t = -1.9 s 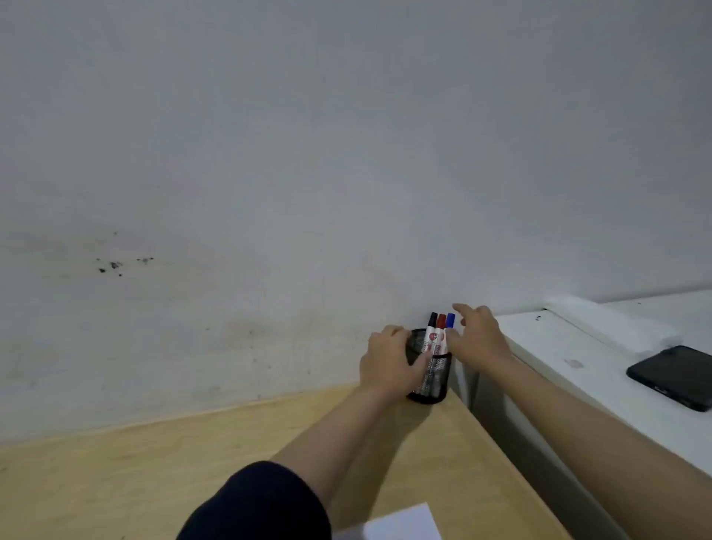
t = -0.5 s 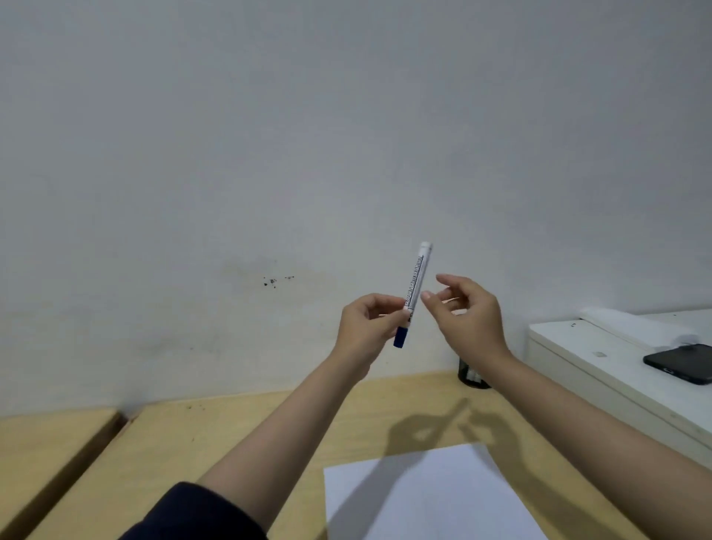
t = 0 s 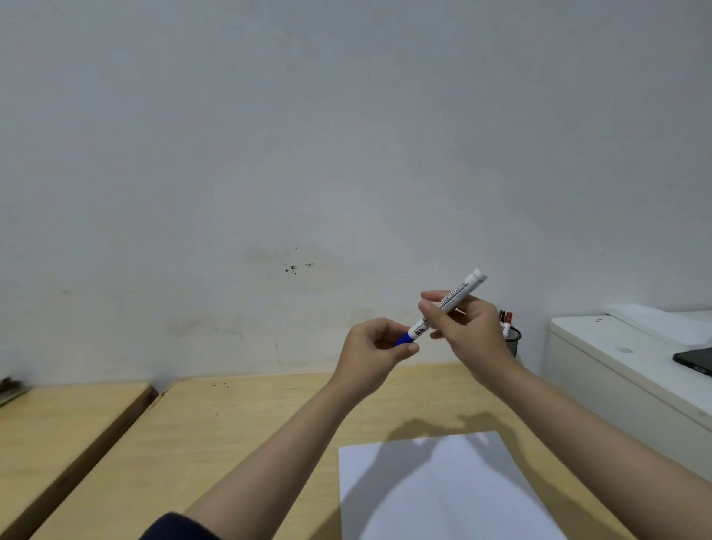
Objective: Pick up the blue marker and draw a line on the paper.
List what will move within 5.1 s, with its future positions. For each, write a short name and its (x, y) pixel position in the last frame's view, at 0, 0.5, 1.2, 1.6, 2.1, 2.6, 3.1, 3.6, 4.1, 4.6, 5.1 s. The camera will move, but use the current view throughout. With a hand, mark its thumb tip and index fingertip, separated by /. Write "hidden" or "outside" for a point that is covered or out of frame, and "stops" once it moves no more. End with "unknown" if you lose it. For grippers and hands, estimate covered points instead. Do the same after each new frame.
blue marker: (443, 308) (445, 335) (427, 393) (414, 401) (377, 418) (372, 422) (372, 421) (402, 394) (418, 391) (417, 388) (414, 371)
blue marker cap: (404, 340) (404, 362) (351, 417) (353, 417) (353, 417) (353, 417) (353, 417) (353, 417) (364, 393) (371, 387) (371, 375)
left hand: (417, 346)/(415, 338) (396, 364)/(408, 368) (347, 420)/(358, 411) (344, 422)/(342, 411) (351, 478)/(345, 467) (350, 479)/(346, 476) (348, 479)/(345, 478) (349, 425)/(347, 426) (362, 396)/(365, 391) (372, 390)/(377, 388) (371, 378)/(373, 374)
right hand: (421, 303)/(420, 298) (418, 340)/(414, 345) (403, 405)/(401, 402) (379, 409)/(392, 411) (351, 420)/(368, 428) (346, 425)/(361, 433) (350, 433)/(363, 435) (380, 378)/(384, 386) (397, 392)/(395, 389) (391, 391)/(388, 388) (384, 379)/(384, 371)

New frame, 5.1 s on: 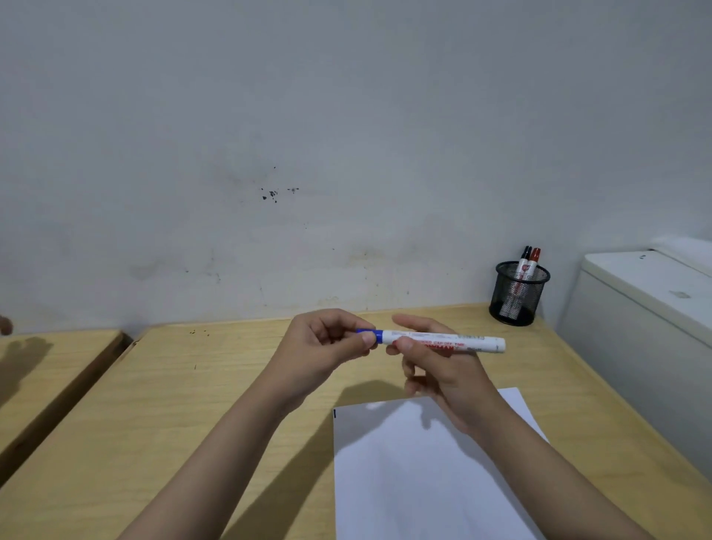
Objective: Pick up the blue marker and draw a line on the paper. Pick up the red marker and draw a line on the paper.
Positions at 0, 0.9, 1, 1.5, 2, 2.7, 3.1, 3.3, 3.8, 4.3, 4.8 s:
blue marker: (434, 341) (564, 224) (566, 222) (536, 273) (533, 274) stops
red marker: (525, 282) (525, 282) (525, 282) (525, 282) (526, 266) (525, 264) (495, 277) (490, 268) (482, 288) (470, 321) (440, 359)
blue marker cap: (372, 335) (585, 191) (590, 187) (544, 254) (539, 253) (534, 251) stops
red marker cap: (535, 254) (535, 254) (535, 254) (535, 254) (533, 248) (524, 270) (453, 318) (438, 307) (412, 323) (343, 356) (342, 377)
left hand: (371, 339)/(374, 334) (502, 259)/(487, 250) (516, 264)/(501, 253) (526, 271)/(509, 270) (527, 270)/(511, 275) (523, 267)/(524, 270) (482, 294)/(491, 279) (457, 317)/(448, 302) (410, 327)/(424, 328) (345, 360)/(344, 354) (341, 386)/(348, 381)
right hand: (389, 343)/(389, 331) (565, 216)/(589, 177) (567, 211)/(592, 176) (531, 277)/(544, 241) (527, 255)/(529, 249) (526, 285)/(543, 255) (504, 255)/(503, 246) (494, 249)/(498, 231) (426, 304)/(426, 311) (419, 335)/(416, 325) (395, 376)/(394, 368)

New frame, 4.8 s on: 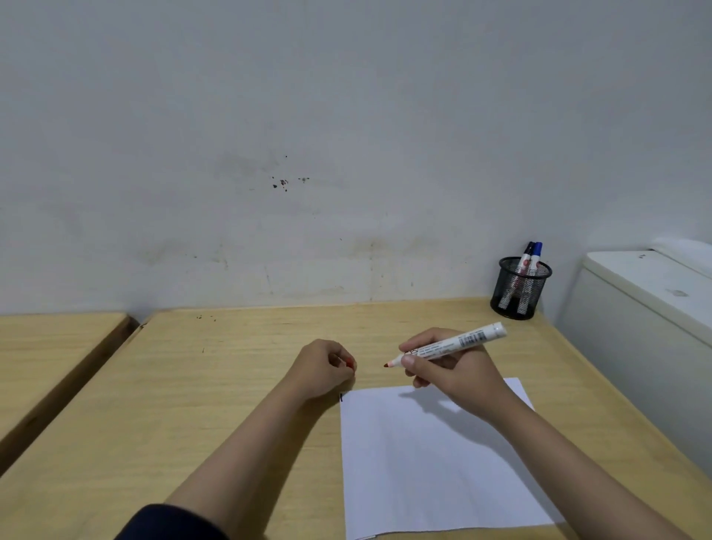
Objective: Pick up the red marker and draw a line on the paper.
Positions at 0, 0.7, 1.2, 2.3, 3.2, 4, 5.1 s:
red marker: (447, 346) (387, 373) (382, 374) (415, 356) (459, 337) (456, 286) (558, 224)
red marker cap: (349, 363) (349, 364) (349, 364) (350, 361) (379, 331) (390, 290) (562, 212)
left hand: (348, 371)/(355, 367) (349, 423)/(340, 403) (348, 420)/(344, 406) (350, 365)/(361, 356) (380, 331)/(382, 332) (389, 285)/(390, 294) (533, 262)/(513, 268)
right hand: (404, 360)/(403, 353) (358, 383)/(355, 381) (356, 385)/(353, 385) (379, 351)/(382, 350) (398, 338)/(399, 330) (408, 323)/(428, 330) (549, 230)/(560, 206)

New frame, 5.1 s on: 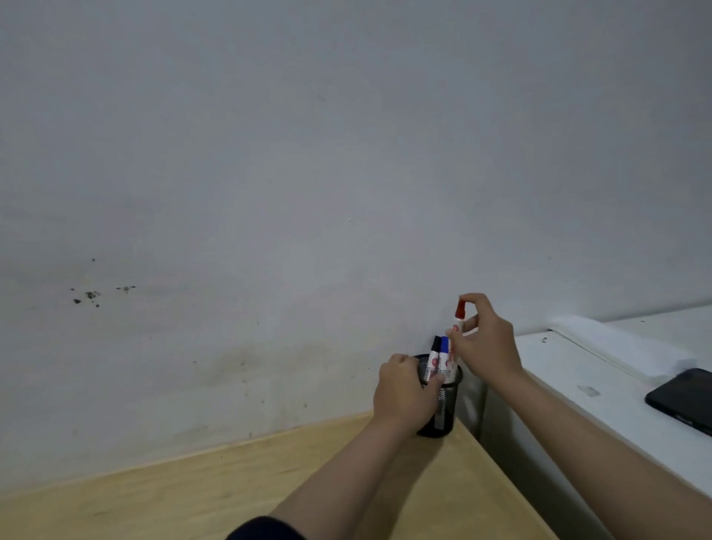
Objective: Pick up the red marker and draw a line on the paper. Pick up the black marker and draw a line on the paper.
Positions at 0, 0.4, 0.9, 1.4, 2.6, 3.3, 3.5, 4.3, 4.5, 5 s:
red marker: (455, 340) (450, 370) (441, 384) stops
black marker: (432, 366) (432, 366) (433, 363) (416, 356) (359, 423) (374, 451) (357, 489) outside outside outside
red marker cap: (461, 308) (455, 347) (447, 344) stops
black marker cap: (436, 344) (436, 344) (436, 338) (423, 341) outside outside outside outside stops
left hand: (440, 369)/(421, 376) (444, 372)/(424, 367) (445, 370)/(427, 360) (399, 346)/(414, 357) outside/(249, 539) outside outside outside outside outside
right hand: (451, 328)/(457, 301) (443, 362)/(453, 333) (427, 344)/(439, 336) (416, 351)/(431, 336) (248, 519)/(254, 530) (276, 537)/(269, 517) outside outside outside outside

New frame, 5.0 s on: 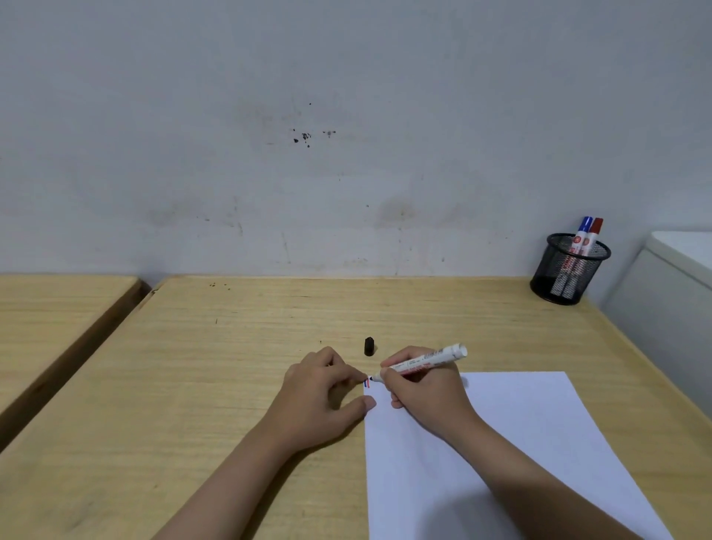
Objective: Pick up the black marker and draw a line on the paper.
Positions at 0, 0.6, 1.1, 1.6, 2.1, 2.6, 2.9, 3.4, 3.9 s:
black marker: (419, 364) (424, 363) (447, 349) (500, 331) (561, 346) (582, 329) (484, 304) (613, 254) (608, 233)
black marker cap: (369, 346) (369, 346) (369, 346) (403, 312) (454, 323) (474, 298) (440, 282) (649, 203) (625, 204)
left hand: (375, 400)/(371, 377) (374, 401)/(368, 376) (369, 351)/(379, 319) (400, 310)/(405, 307) (447, 317)/(453, 315) (474, 291)/(471, 286) (461, 284)/(459, 274) (561, 260)/(540, 243) (587, 243)/(563, 245)
right hand: (385, 372)/(383, 374) (389, 370)/(387, 373) (406, 341)/(404, 339) (447, 319)/(445, 314) (477, 334)/(477, 320) (510, 327)/(474, 304) (487, 322)/(511, 319) (625, 229)/(646, 191) (614, 220)/(622, 198)

